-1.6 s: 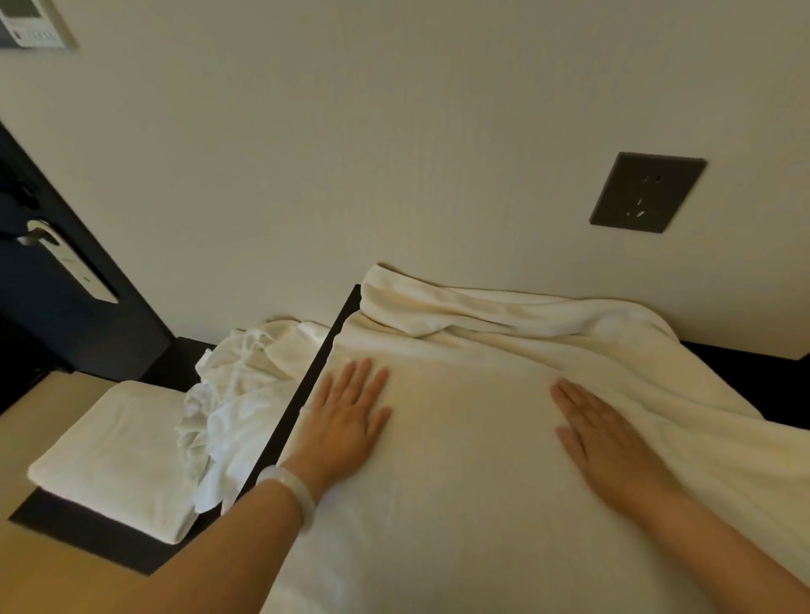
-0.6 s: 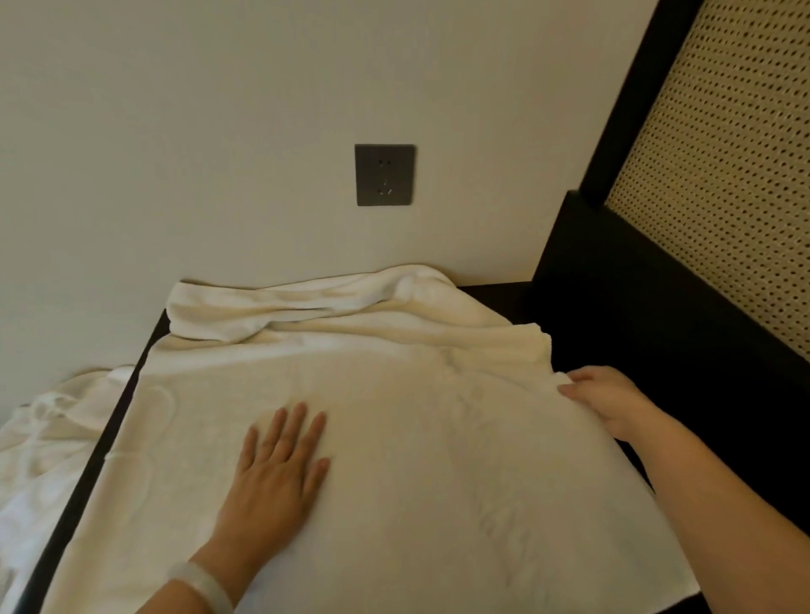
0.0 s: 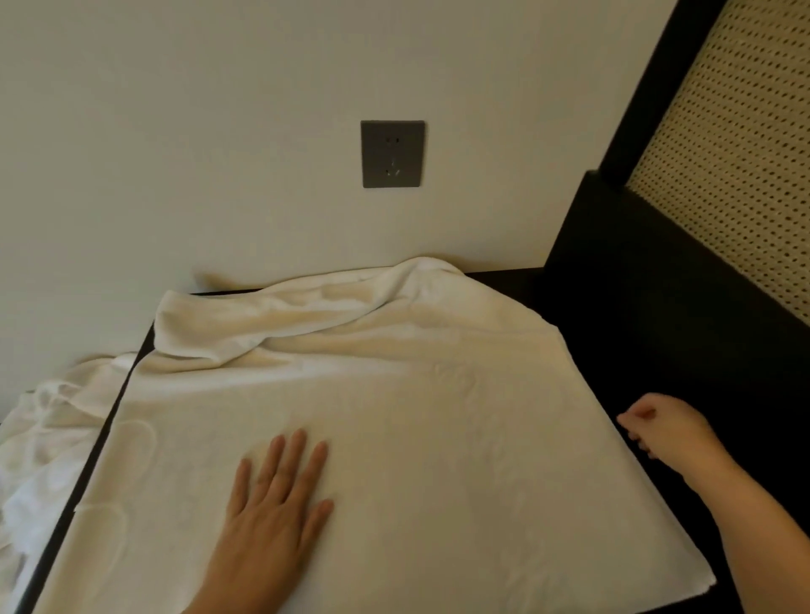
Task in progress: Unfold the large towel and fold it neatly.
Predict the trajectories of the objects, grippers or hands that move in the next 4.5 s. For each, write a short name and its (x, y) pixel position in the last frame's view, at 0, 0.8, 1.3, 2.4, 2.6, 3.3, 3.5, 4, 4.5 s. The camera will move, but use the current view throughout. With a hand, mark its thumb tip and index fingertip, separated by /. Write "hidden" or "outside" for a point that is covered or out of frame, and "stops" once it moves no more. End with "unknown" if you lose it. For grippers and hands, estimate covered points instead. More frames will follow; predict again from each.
large white towel: (361, 449) (361, 432) (362, 434) (377, 430) (383, 430) (375, 413) (356, 409) (323, 406) (342, 396)
left hand: (326, 487)/(316, 453) (333, 464)/(310, 432) (330, 464)/(312, 429) (363, 413)/(367, 397) (375, 388)/(377, 379) (331, 419)/(328, 394) (245, 421)/(247, 396) (131, 417)/(144, 428) (152, 397)/(152, 382)
right hand: (619, 421)/(626, 427) (630, 451)/(644, 462) (643, 470)/(661, 478) (583, 414)/(598, 417) (573, 399)/(585, 403) (445, 382)/(444, 341) (421, 352)/(427, 330) (353, 370)/(374, 356) (373, 355)/(386, 326)

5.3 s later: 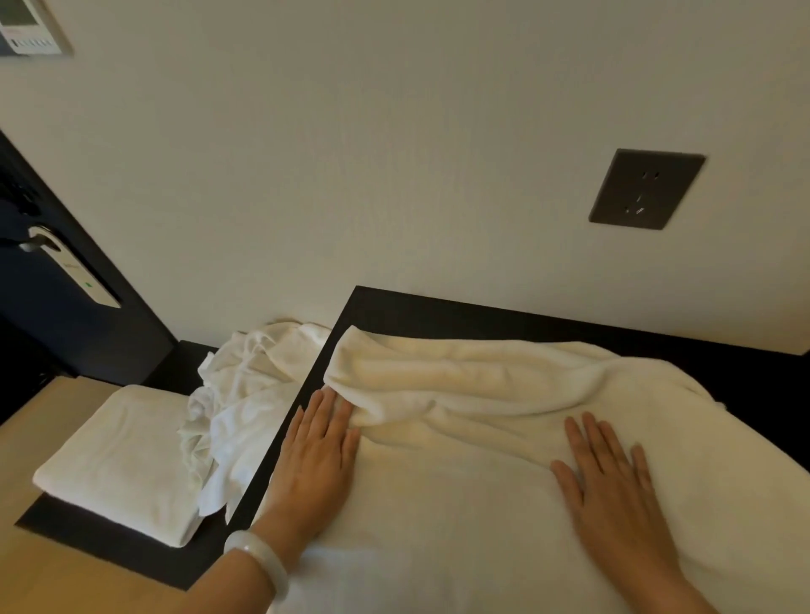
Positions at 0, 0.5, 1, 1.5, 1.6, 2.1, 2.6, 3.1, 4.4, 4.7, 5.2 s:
large white towel: (513, 494) (497, 445) (482, 420) (473, 422) (474, 424) (466, 423) (480, 430) (498, 457) (531, 442) (529, 432) (541, 429)
left hand: (351, 430)/(341, 386) (343, 365)/(332, 342) (345, 311)/(360, 311) (342, 302)/(352, 308) (336, 303)/(346, 308) (350, 311)/(347, 312) (446, 408)/(435, 379) (448, 388)/(433, 351) (624, 443)/(631, 397) (614, 455)/(605, 422) (611, 457)/(596, 431)
right hand: (569, 466)/(577, 415) (583, 356)/(569, 346) (575, 337)/(574, 341) (547, 350)/(564, 343) (544, 357)/(554, 349) (547, 341)/(562, 342) (499, 396)/(494, 369) (710, 441)/(743, 427) (796, 381)/(803, 373) (781, 374)/(800, 367) (754, 374)/(766, 374)

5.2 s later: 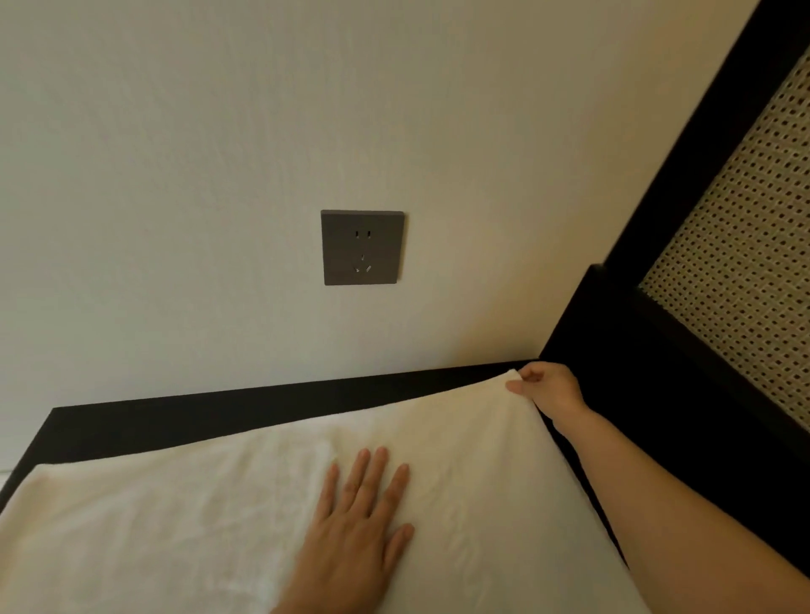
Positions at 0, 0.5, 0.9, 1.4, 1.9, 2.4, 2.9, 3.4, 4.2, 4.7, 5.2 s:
large white towel: (335, 525) (346, 511) (340, 513) (319, 604) outside outside outside outside (343, 605) (330, 559) (329, 559)
left hand: (402, 540)/(391, 504) (360, 418)/(359, 409) (356, 437)/(344, 400) outside outside/(152, 577) outside/(204, 569) outside outside (69, 603)/(21, 575) (409, 522)/(404, 461) (411, 523)/(406, 462)
right hand: (509, 389)/(515, 388) (512, 385)/(519, 388) (525, 393)/(538, 388) (570, 519)/(592, 511) (582, 502)/(594, 509) (593, 498)/(609, 494) (578, 504)/(594, 510) (307, 600)/(318, 515) (384, 502)/(403, 446) (473, 470)/(484, 423) (477, 425)/(488, 389)

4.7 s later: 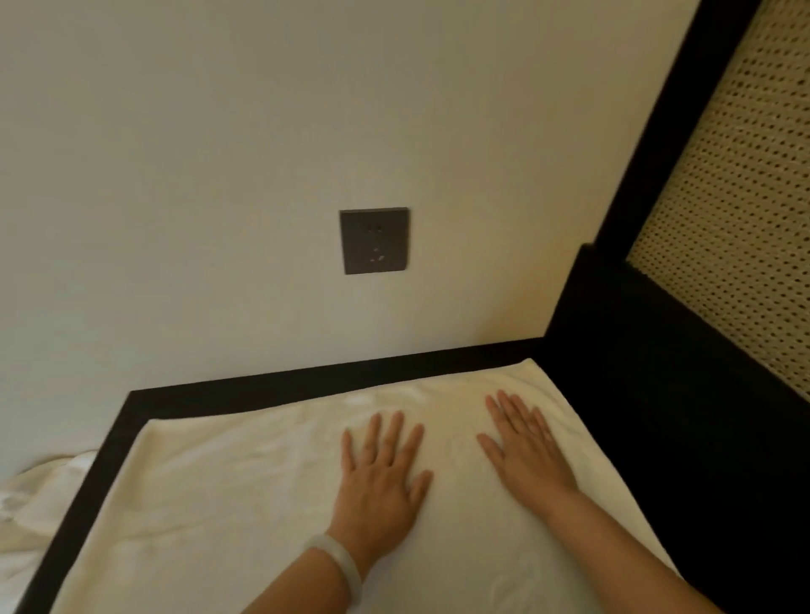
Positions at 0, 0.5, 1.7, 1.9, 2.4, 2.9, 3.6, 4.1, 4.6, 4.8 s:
large white towel: (361, 506) (360, 508) (373, 515) (364, 523) (362, 565) (382, 544) (380, 539) (368, 551) (369, 559) (364, 567)
left hand: (426, 472)/(420, 425) (427, 472)/(422, 424) (209, 446)/(193, 411) (270, 497)/(253, 448) (219, 569)/(196, 510) (224, 445)/(203, 409) (244, 451)/(220, 418) (239, 536)/(221, 486) (244, 572)/(225, 515) (238, 596)/(210, 533)
right hand: (482, 432)/(492, 392) (486, 395)/(495, 365) (442, 392)/(456, 365) (408, 438)/(426, 395) (466, 501)/(477, 448) (443, 437)/(456, 400) (417, 415)/(435, 383) (460, 474)/(475, 431) (464, 492)/(477, 443) (451, 523)/(462, 461)

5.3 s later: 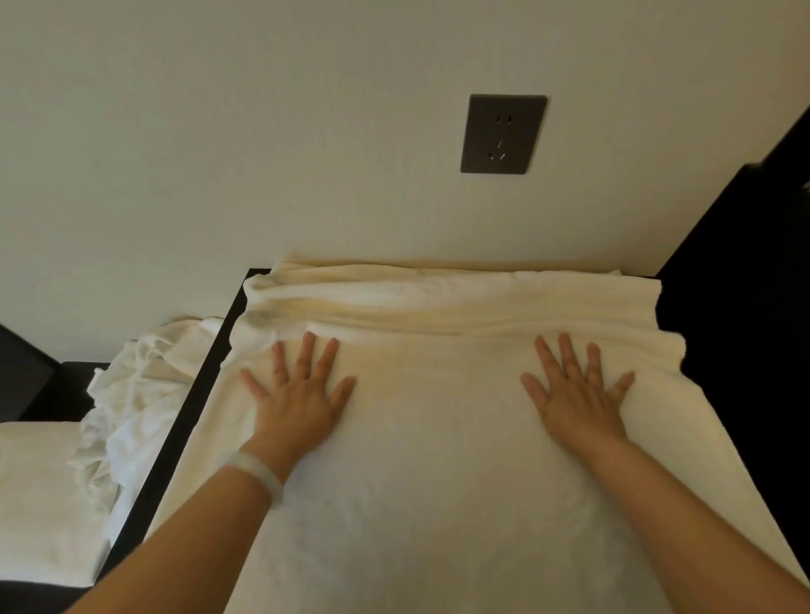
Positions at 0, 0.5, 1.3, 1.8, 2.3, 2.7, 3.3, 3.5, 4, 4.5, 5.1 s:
large white towel: (456, 424) (452, 431) (449, 434) (454, 419) (451, 403) (451, 409) (444, 416) (449, 411) (440, 417) (412, 419) (403, 420)
left hand: (348, 375)/(329, 336) (393, 441)/(380, 387) (296, 443)/(274, 395) (334, 441)/(307, 387) (418, 467)/(413, 414) (392, 419)/(369, 373) (484, 458)/(475, 399) (450, 455)/(451, 400) (293, 465)/(292, 409) (186, 489)/(163, 457) (181, 467)/(153, 513)
right hand: (528, 372)/(542, 338) (476, 438)/(485, 390) (562, 422)/(585, 381) (527, 434)/(541, 382) (436, 460)/(446, 407) (570, 433)/(606, 400) (569, 441)/(601, 395) (535, 456)/(556, 406) (359, 438)/(368, 389) (355, 444)/(370, 391) (362, 441)/(370, 391)

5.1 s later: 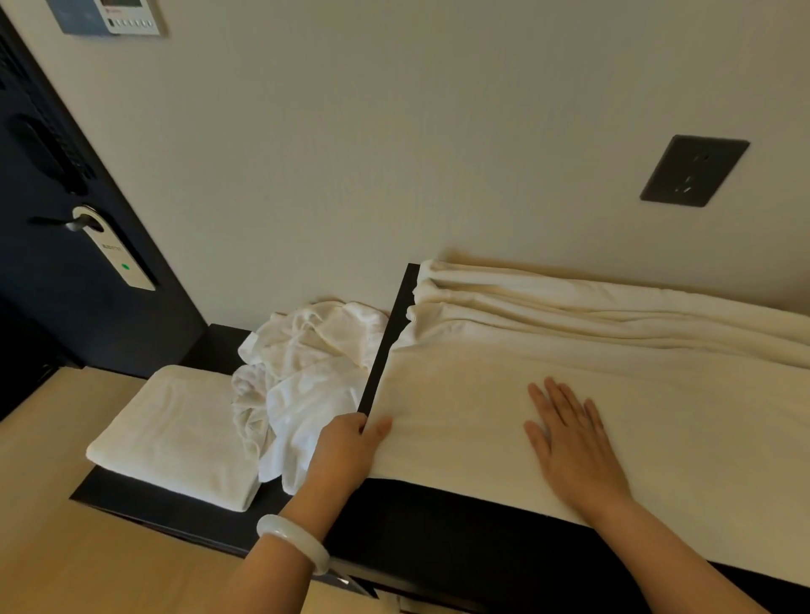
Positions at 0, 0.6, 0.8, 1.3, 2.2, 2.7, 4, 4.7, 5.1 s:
large white towel: (589, 405) (593, 416) (598, 414) (605, 412) (625, 380) (601, 392) (583, 365) (563, 352) (575, 402)
left hand: (387, 413)/(369, 444) (442, 429)/(435, 381) (401, 438)/(378, 389) (390, 445)/(375, 446) (419, 296)/(420, 318) (415, 339)/(404, 365) (402, 271)/(402, 297) (415, 303)/(408, 319) (397, 349)/(389, 367)
right hand: (534, 421)/(537, 380) (518, 430)/(529, 388) (546, 466)/(544, 424) (562, 487)/(550, 468) (673, 427)/(660, 429) (620, 385)/(633, 400) (692, 298)/(692, 301) (621, 329)/(627, 343) (625, 386)/(639, 392)

